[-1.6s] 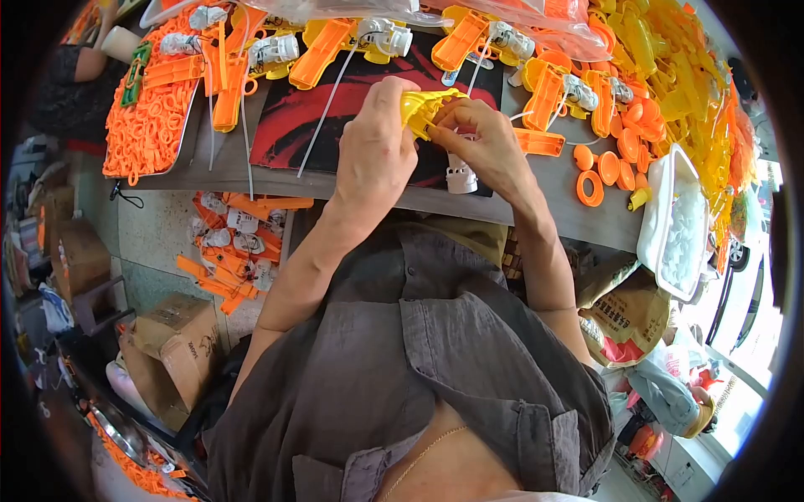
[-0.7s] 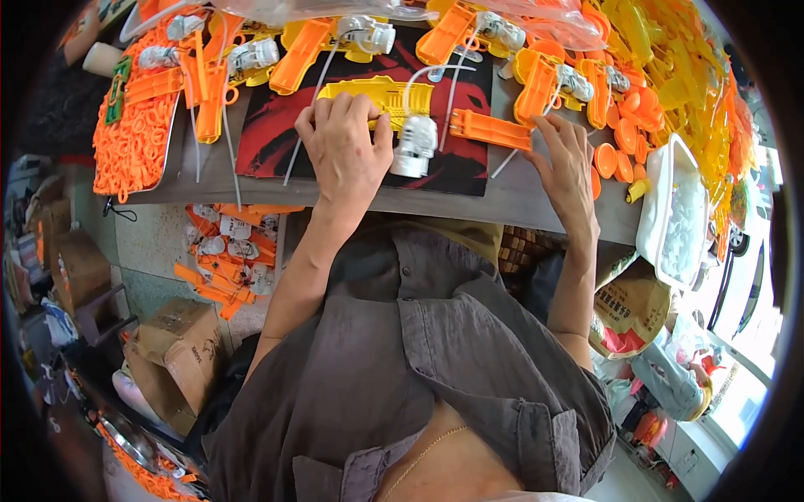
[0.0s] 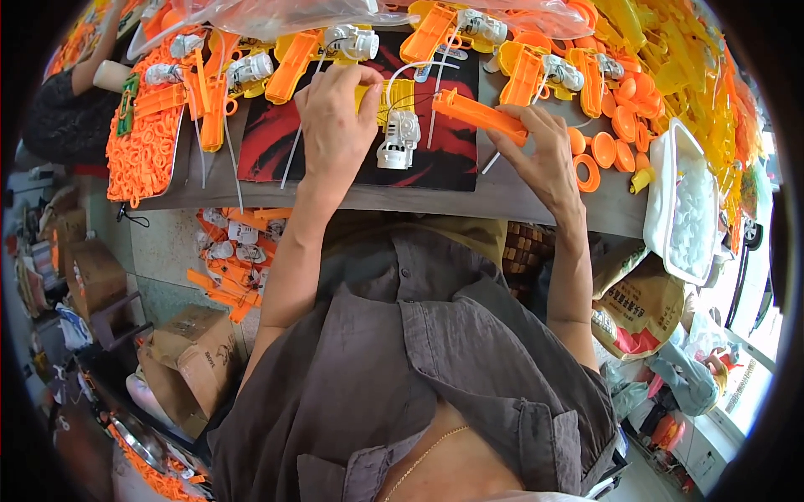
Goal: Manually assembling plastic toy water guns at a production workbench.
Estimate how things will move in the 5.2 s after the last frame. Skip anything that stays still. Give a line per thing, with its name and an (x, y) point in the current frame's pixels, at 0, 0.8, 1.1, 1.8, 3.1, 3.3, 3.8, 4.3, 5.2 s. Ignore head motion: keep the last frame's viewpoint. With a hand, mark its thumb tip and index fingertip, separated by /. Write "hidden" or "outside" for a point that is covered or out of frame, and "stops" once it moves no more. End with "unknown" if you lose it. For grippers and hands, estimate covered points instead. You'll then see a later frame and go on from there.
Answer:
yellow toy gun shell half: (384, 98) (355, 103) (337, 100) (343, 103) (354, 105) (346, 105) (340, 102) (337, 101) (362, 103)
orange battery grip piece: (479, 115) (381, 98) (336, 118) (323, 128) (315, 139) (314, 136) (326, 129) (326, 129) (329, 121)
left hand: (379, 91)/(375, 83) (309, 79)/(347, 79) (352, 122)/(354, 106) (355, 149)/(342, 120) (337, 145)/(330, 119) (335, 146)/(328, 120) (345, 144)/(338, 121) (348, 144)/(343, 121) (347, 138)/(346, 113)
right hand: (493, 137)/(503, 111) (407, 125)/(386, 108) (360, 203)/(342, 202) (402, 110)/(404, 101) (418, 97)/(415, 86) (382, 105)/(375, 90) (380, 100)/(372, 90) (373, 95)/(364, 90) (384, 110)/(382, 103)

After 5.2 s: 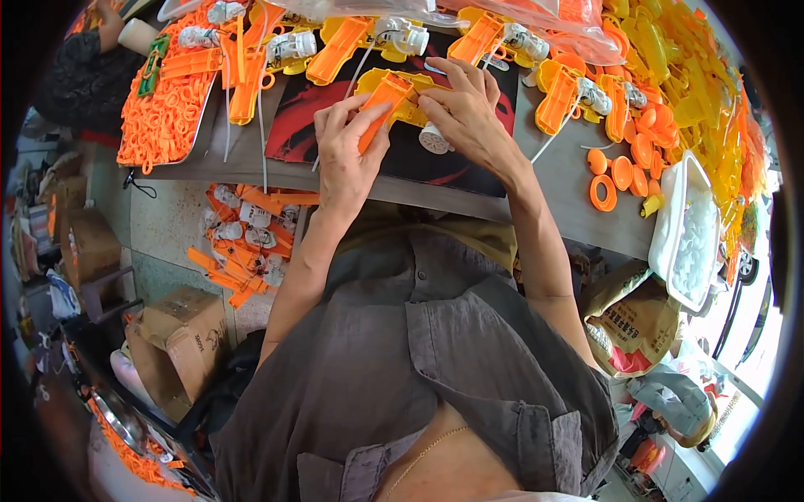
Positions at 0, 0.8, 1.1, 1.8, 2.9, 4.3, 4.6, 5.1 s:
yellow toy gun shell half: (402, 97) (405, 101) (425, 96) (418, 115) (416, 107) (418, 109) (421, 105) (419, 100)
orange battery grip piece: (382, 107) (387, 113) (383, 125) (372, 155) (402, 109) hidden (396, 120) (399, 117)
left hand: (383, 129)/(386, 104) (388, 135)/(389, 115) (433, 110)/(441, 93) (430, 96)/(428, 87) (424, 110)/(431, 86) (420, 117)/(427, 92) (404, 133)/(410, 92) (408, 124)/(407, 88)
right hand: (423, 107)/(420, 100) (440, 105)/(445, 97) (455, 96)/(455, 89) (442, 115)/(434, 93) (436, 109)/(434, 95) (435, 110)/(437, 100) (432, 114)/(437, 105) (425, 119)/(425, 104)

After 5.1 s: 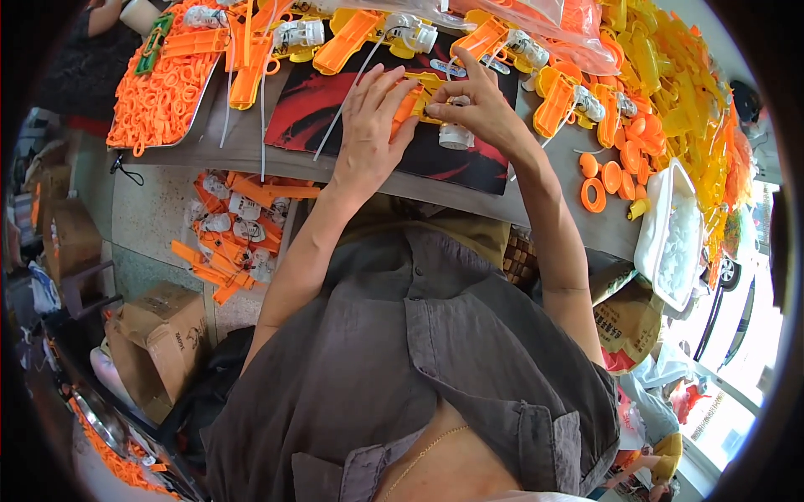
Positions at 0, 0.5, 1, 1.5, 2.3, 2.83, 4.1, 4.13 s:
yellow toy gun shell half: (423, 95) (406, 85) (423, 96) (418, 94) (427, 92) stops
white pump motor with tube: (457, 131) (438, 133) (467, 111) stops
orange battery grip piece: (403, 110) (393, 119) (389, 107) (385, 105) (403, 105) (404, 125) (395, 135) (393, 135)
small orange ring trigger: hidden hidden hidden hidden hidden (481, 145) (419, 122) (418, 122)
left hand: (411, 119)/(413, 83) (404, 117)/(412, 93) (402, 135)/(408, 107) (392, 133)/(406, 108) (409, 134)/(419, 111) (409, 104)/(421, 77) (419, 104)/(415, 89) (418, 103)/(414, 88)
right hand: (428, 115)/(428, 100) (407, 109)/(421, 94) (505, 134)/(510, 122) (643, 108)/(644, 107) (633, 93)/(638, 94) (476, 163)/(484, 155) (428, 156)/(417, 124) (425, 156)/(415, 123)

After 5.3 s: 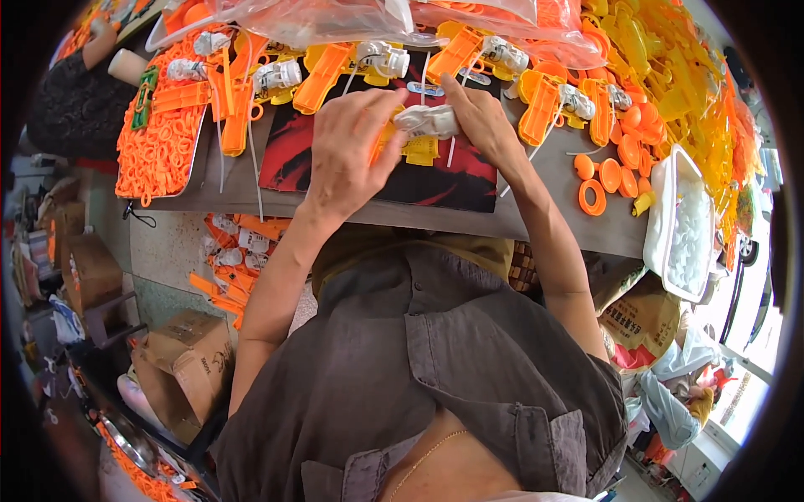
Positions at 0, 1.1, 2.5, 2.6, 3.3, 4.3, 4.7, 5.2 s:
yellow toy gun shell half: (412, 142) (406, 131) (410, 120) (412, 118) (403, 116) (395, 143) (389, 135) (388, 142)
white pump motor with tube: (427, 122) (393, 100) (394, 96) (396, 94) (412, 95) (402, 134) (402, 130) (395, 128)
orange battery grip piece: (377, 147) (349, 162) (347, 158) (349, 157) (343, 155) (349, 164) (358, 132) (359, 143)
small orange ring trigger: hidden (371, 154) (369, 149) (371, 147) (366, 137) (370, 167) stops
left hand: (405, 135)/(408, 101) (390, 119)/(387, 87) (371, 105)/(392, 71) (373, 103)/(395, 71) (381, 104)/(406, 72) (366, 117)/(363, 111) (384, 145)/(378, 140) (370, 152)/(387, 135)
right hand: (443, 81)/(455, 111) (406, 175)/(409, 166) (398, 138)/(417, 75) (399, 137)/(416, 73) (395, 134)/(421, 69) (402, 162)/(408, 112) (404, 162)/(401, 121) (400, 149)/(402, 124)

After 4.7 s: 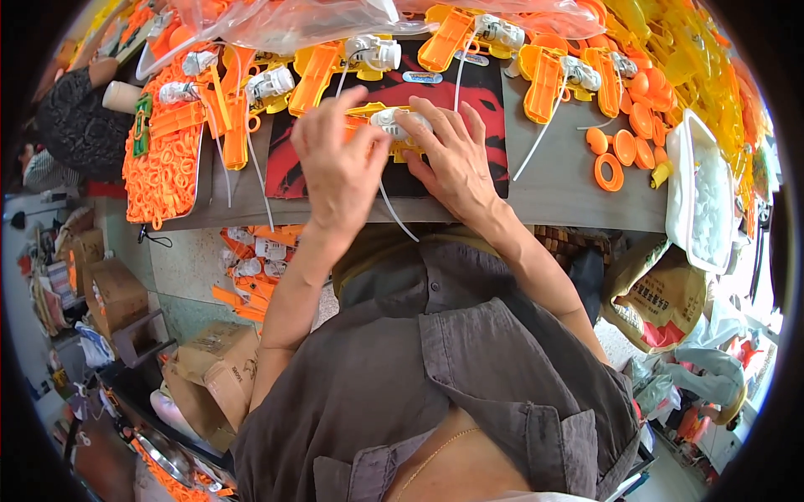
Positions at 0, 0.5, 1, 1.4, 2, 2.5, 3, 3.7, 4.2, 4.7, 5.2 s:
yellow toy gun shell half: (387, 131) (387, 138) (369, 140) (436, 157) (602, 124) (612, 136) stops
white pump motor with tube: (400, 123) (392, 124) (382, 131) (460, 161) (624, 124) (636, 130) stops
orange battery grip piece: (354, 132) (357, 144) (346, 164) (421, 194) (606, 152) (616, 159) stops
small orange ring trigger: (372, 165) (375, 167) (417, 187) (450, 204) (620, 160) (629, 159) stops
yellow toy gun shell half: hidden hidden hidden hidden hidden hidden hidden (662, 7) outside (429, 100) (411, 140)
left hand: (386, 141)/(378, 137) (372, 150)/(387, 130) (329, 153)/(333, 117) (404, 195)/(417, 159) (530, 132)/(552, 95) (520, 132)/(538, 98) (513, 132)/(530, 101) (511, 133)/(528, 101) (525, 140)/(539, 104) (571, 224)/(586, 216) (221, 98)/(217, 89)
right hand: (409, 155)/(399, 114) (403, 142)/(400, 116) (372, 170)/(385, 106) (457, 196)/(453, 129) (619, 159)/(617, 114) (632, 145)/(626, 96) (697, 85)/(702, 78) (668, 30)/(666, 18) outside (477, 85)/(460, 87) (430, 116)/(405, 109)

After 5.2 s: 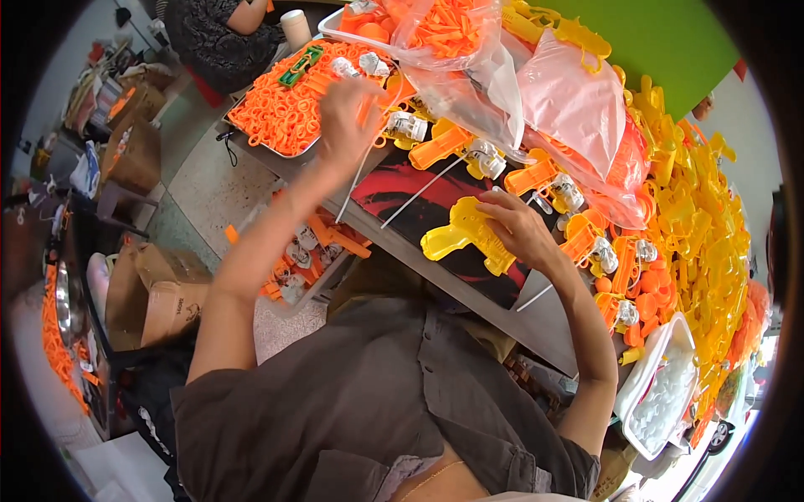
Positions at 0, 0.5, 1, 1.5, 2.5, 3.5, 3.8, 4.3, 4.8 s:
yellow toy gun shell half: (470, 231) (453, 207) (458, 212) (458, 212) (454, 201) (450, 208) (460, 202) stops
white pump motor with tube: (343, 68) (352, 71) (343, 62) (469, 161) (489, 257) (479, 260) stops
orange battery grip piece: hidden (341, 92) (386, 151) (447, 190) (551, 271) (551, 271) (551, 271) (535, 260) (535, 233)
left hand: (379, 105)/(383, 98) (346, 77)/(357, 59) (341, 78)/(342, 44) (438, 182)/(473, 190) (454, 199)/(458, 173) (450, 204)/(456, 182) (455, 216)/(454, 206) (461, 214)/(452, 209) (461, 212)/(450, 194)
right hand: (492, 223)/(479, 208) (473, 199)/(468, 177) (418, 120)/(418, 96) (499, 144)/(490, 140) (477, 224)/(475, 226) (465, 228)/(477, 230) (492, 232)/(504, 224) (541, 280)/(556, 255) (525, 249)/(536, 233)

